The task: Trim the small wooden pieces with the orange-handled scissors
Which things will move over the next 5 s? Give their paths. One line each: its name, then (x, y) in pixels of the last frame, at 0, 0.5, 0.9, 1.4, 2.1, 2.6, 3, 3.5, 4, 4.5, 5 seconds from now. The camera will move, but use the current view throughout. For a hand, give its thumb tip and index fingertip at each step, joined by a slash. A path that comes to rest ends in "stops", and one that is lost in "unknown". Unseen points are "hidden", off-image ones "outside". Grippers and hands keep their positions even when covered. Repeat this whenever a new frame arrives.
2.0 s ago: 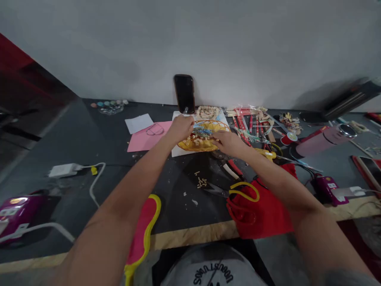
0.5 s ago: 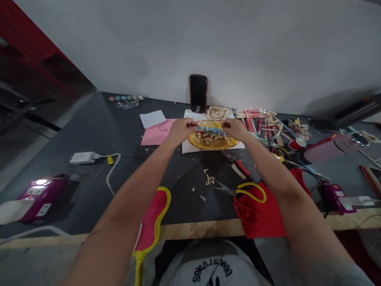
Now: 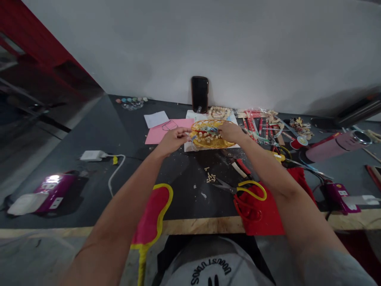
yellow woven basket: (211, 135) (212, 135) (210, 134) (210, 134) (201, 131) (162, 121) stops
orange-handled scissors: (242, 195) (242, 195) (242, 195) (242, 195) (242, 195) (242, 195) (238, 192) (251, 186) (250, 167) (220, 172) (229, 162)
left hand: (190, 138)/(193, 133) (198, 132)/(205, 129) (202, 156)/(209, 153) (190, 137)/(188, 135) (189, 136)/(190, 130) (149, 132)/(148, 129) (180, 147)/(178, 140) (214, 174)/(214, 175) (214, 169)/(214, 170) (210, 159)/(206, 158) (211, 158)/(208, 159)
right hand: (220, 132)/(219, 134) (220, 133)/(217, 134) (219, 131)/(217, 132) (222, 133)/(218, 129) (208, 131)/(206, 127) (241, 170)/(238, 166) (245, 201)/(239, 187) (256, 198)/(252, 178) (243, 176)/(247, 152) (216, 183)/(217, 163) (224, 170)/(229, 154)

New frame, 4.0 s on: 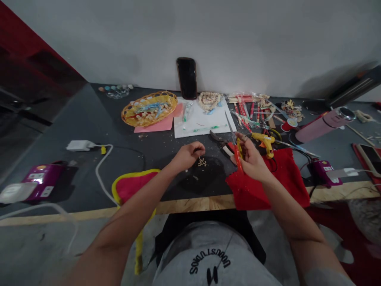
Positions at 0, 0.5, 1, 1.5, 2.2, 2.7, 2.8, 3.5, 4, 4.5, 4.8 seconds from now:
orange-handled scissors: (236, 146) (209, 154) (219, 145) (210, 152) (211, 154) (214, 150) (213, 151) stops
left hand: (203, 153)/(204, 154) (198, 142)/(195, 142) (199, 141)/(196, 143) (202, 146)/(198, 146) (202, 151)/(197, 150) (200, 145)/(198, 147) (201, 146)/(198, 146) (202, 150)/(199, 148) (200, 150)/(198, 150) (201, 145)/(199, 147) (203, 150)/(198, 150)
right hand: (230, 156)/(234, 133) (206, 166)/(206, 147) (214, 154)/(219, 139) (207, 163)/(209, 145) (208, 165)/(208, 147) (209, 161)/(212, 145) (209, 162)/(211, 146) stops

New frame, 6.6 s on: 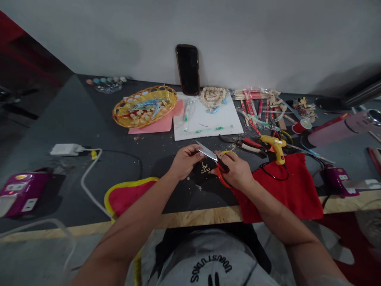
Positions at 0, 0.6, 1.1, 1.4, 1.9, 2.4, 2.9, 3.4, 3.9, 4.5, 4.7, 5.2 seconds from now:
orange-handled scissors: (217, 160) (228, 151) (230, 152) (228, 151) (225, 156) (219, 160) (219, 163) (226, 155) (220, 159) stops
left hand: (207, 154)/(203, 152) (206, 161)/(208, 159) (199, 157)/(205, 157) (202, 163)/(206, 164) (206, 152)/(202, 149) (207, 157)/(200, 146) (207, 157)/(195, 149) (203, 151)/(201, 147) (204, 153)/(200, 150) (208, 156)/(203, 154) (208, 157)/(202, 155) (208, 154)/(204, 154)
right hand: (214, 169)/(214, 153) (223, 158)/(226, 143) (224, 156)/(228, 142) (222, 158)/(226, 144) (218, 165)/(221, 148) (215, 169)/(216, 151) (213, 172)/(214, 155) (220, 161)/(222, 148) (214, 167)/(216, 151) (212, 170)/(214, 152) (212, 170)/(215, 152) (214, 168)/(216, 150)

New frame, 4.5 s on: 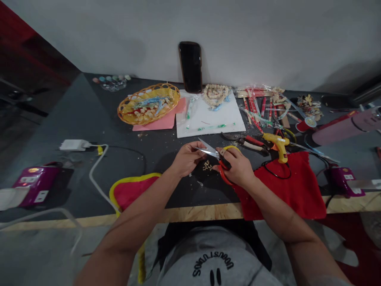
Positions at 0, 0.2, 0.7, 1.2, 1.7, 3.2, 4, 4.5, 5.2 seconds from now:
orange-handled scissors: (220, 157) (220, 158) (222, 157) (220, 157) (220, 158) (229, 151) (229, 151) (228, 151) (217, 153)
left hand: (209, 152)/(204, 151) (210, 153)/(204, 151) (209, 150)/(205, 151) (211, 155)/(204, 154) (209, 151)/(205, 153) (205, 163)/(208, 164) (209, 161)/(210, 162) (204, 147)/(203, 145) (206, 149)/(202, 144)
right hand: (213, 167)/(216, 149) (213, 167)/(216, 149) (215, 165)/(218, 147) (213, 168)/(216, 149) (215, 164)/(217, 150) (223, 156)/(226, 142) (223, 156)/(225, 142) (222, 157)/(225, 143) (213, 161)/(216, 144)

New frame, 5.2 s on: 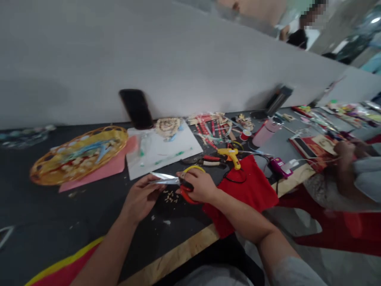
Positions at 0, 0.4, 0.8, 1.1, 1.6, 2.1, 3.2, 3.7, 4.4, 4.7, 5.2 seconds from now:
orange-handled scissors: (180, 183) (183, 179) (182, 185) (183, 184) (184, 186) (183, 186) (184, 189) (183, 190) (184, 190) (186, 186) (192, 175)
small wooden piece: (160, 184) (161, 181) (160, 187) (161, 187) (163, 188) (162, 188) (163, 191) (162, 192) (162, 192) (165, 190) hidden
left hand: (165, 184)/(160, 180) (163, 181)/(158, 175) (165, 186)/(160, 184) (166, 187)/(162, 185) (168, 190)/(164, 186) (170, 189)/(165, 186) (169, 191)/(167, 189) (168, 194)/(166, 191) (169, 193)/(167, 192) (167, 190)/(167, 190) (164, 193)/(175, 191)
right hand: (178, 192)/(177, 174) (179, 190)/(180, 171) (179, 194)/(178, 175) (179, 193)/(179, 175) (179, 197)/(179, 178) (180, 197)/(178, 178) (179, 200)/(178, 181) (179, 200)/(178, 182) (180, 200)/(179, 182) (181, 194)/(182, 178) (185, 184)/(188, 170)

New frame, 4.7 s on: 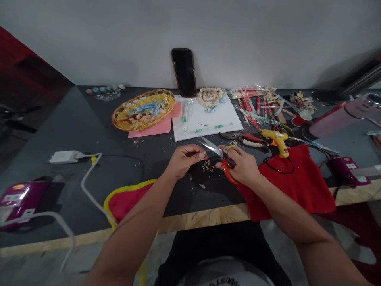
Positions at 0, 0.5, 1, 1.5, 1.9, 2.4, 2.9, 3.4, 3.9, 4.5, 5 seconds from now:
orange-handled scissors: (223, 156) (231, 147) (229, 152) (229, 152) (228, 152) (220, 157) (220, 158) (220, 159) (222, 156) (230, 149) (228, 151)
left hand: (206, 155)/(205, 156) (200, 158)/(210, 160) (204, 164)/(213, 164) (203, 163)/(211, 164) (206, 152)/(205, 151) (206, 152)/(201, 152) (209, 154)/(202, 156) (209, 154)/(203, 157) (207, 151)/(203, 155) (202, 161)/(210, 162) (212, 162)/(216, 165)
right hand: (217, 163)/(220, 148) (224, 154)/(227, 141) (221, 157)/(223, 143) (221, 158)/(223, 144) (220, 159)/(222, 145) (214, 167)/(216, 147) (215, 166)/(216, 147) (214, 168)/(215, 149) (216, 164)/(217, 148) (221, 158)/(224, 142) (221, 158)/(223, 143)

